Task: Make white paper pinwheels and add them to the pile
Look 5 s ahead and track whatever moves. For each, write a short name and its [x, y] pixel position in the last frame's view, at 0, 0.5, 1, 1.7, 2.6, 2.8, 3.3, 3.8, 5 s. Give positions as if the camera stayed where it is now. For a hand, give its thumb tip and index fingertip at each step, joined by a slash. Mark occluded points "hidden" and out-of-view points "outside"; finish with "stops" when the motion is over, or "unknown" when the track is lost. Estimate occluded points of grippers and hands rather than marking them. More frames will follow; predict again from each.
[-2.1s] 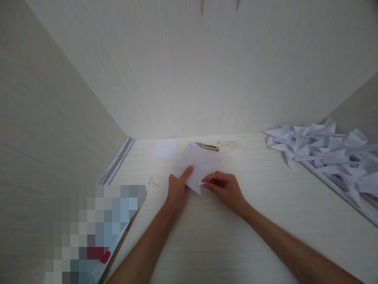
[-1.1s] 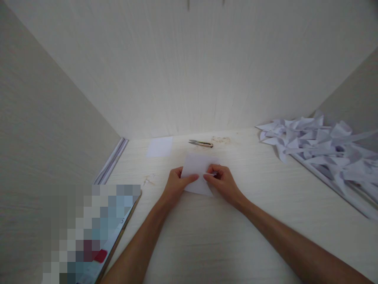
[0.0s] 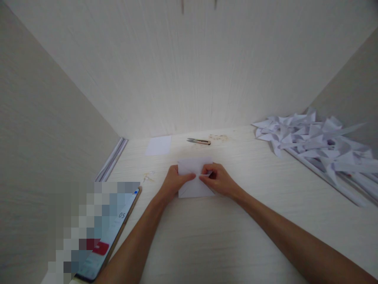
white paper pinwheel: [197, 176] [183, 167] [185, 169] [189, 166] [193, 164] [194, 164] [197, 165] [200, 169] [186, 169]
left hand: [197, 175]/[194, 171] [182, 166]/[178, 160] [185, 166]/[180, 159] [191, 169]/[191, 167] [195, 171]/[196, 170] [196, 171]/[196, 171] [200, 174]/[200, 171] [194, 175]/[200, 169] [184, 166]/[175, 162]
right hand: [199, 176]/[206, 180] [206, 181]/[206, 168] [198, 184]/[202, 182] [196, 175]/[194, 178] [197, 171]/[198, 180] [198, 172]/[198, 179] [201, 169]/[203, 176] [205, 167]/[215, 161] [194, 187]/[193, 180]

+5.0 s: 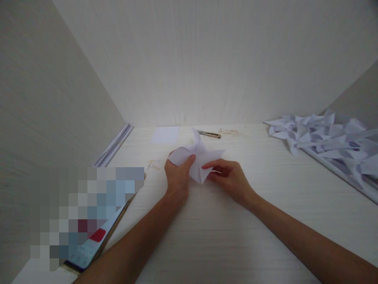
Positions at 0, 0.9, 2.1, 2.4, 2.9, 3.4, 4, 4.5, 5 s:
white paper pinwheel: [197, 156] [208, 156] [213, 164] [212, 165] [211, 164] [210, 164] [195, 153] [201, 152] [205, 153]
left hand: [195, 154]/[185, 149] [207, 160]/[197, 152] [215, 166]/[205, 156] [214, 168]/[202, 155] [211, 169]/[201, 154] [212, 166]/[200, 154] [194, 152]/[191, 155] [200, 157]/[192, 148] [205, 158]/[195, 149]
right hand: [206, 176]/[205, 168] [209, 161]/[208, 168] [215, 160]/[219, 167] [220, 160]/[220, 168] [220, 158]/[219, 167] [221, 159]/[218, 167] [211, 166]/[203, 161] [206, 162]/[206, 166] [207, 158]/[209, 165]

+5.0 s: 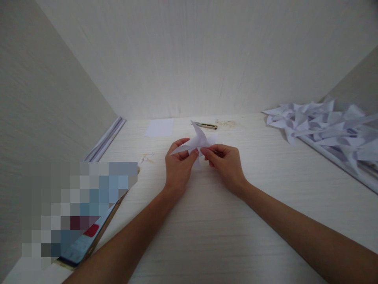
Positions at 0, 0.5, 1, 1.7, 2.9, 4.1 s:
white paper pinwheel: [199, 144] [200, 143] [201, 144] [200, 144] [201, 145] [213, 210]
left hand: [199, 150]/[190, 141] [200, 149]/[191, 141] [201, 150]/[192, 139] [200, 149]/[189, 140] [202, 148]/[200, 147] [195, 200]/[211, 198]
right hand: [201, 149]/[204, 157] [202, 149]/[203, 154] [203, 149]/[204, 154] [201, 148]/[207, 145] [203, 148]/[217, 132] [150, 148]/[152, 149]

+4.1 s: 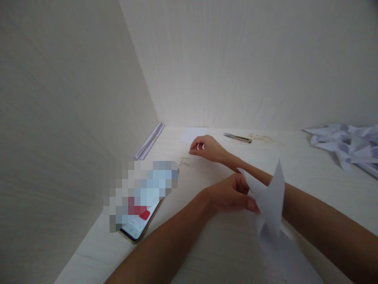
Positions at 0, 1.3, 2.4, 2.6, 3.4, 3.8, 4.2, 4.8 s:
white paper pinwheel: [273, 221] [214, 144] [217, 147] [226, 150] [238, 155] stops
small wooden toothpick piece: hidden [249, 145] [249, 149] [248, 156] [245, 162] [245, 162] [242, 162] [245, 161]
left hand: [257, 207]/[264, 210] [216, 150]/[214, 156] [218, 150]/[216, 155] [226, 154]/[224, 159] [238, 159]/[237, 161] [238, 161]/[237, 161] stops
right hand: [191, 152]/[192, 153] [251, 144]/[253, 145] [248, 149]/[253, 151] [249, 158]/[247, 160] [248, 164]/[244, 169] [249, 165]/[245, 170] [247, 166]/[243, 171] [248, 166]/[248, 171]

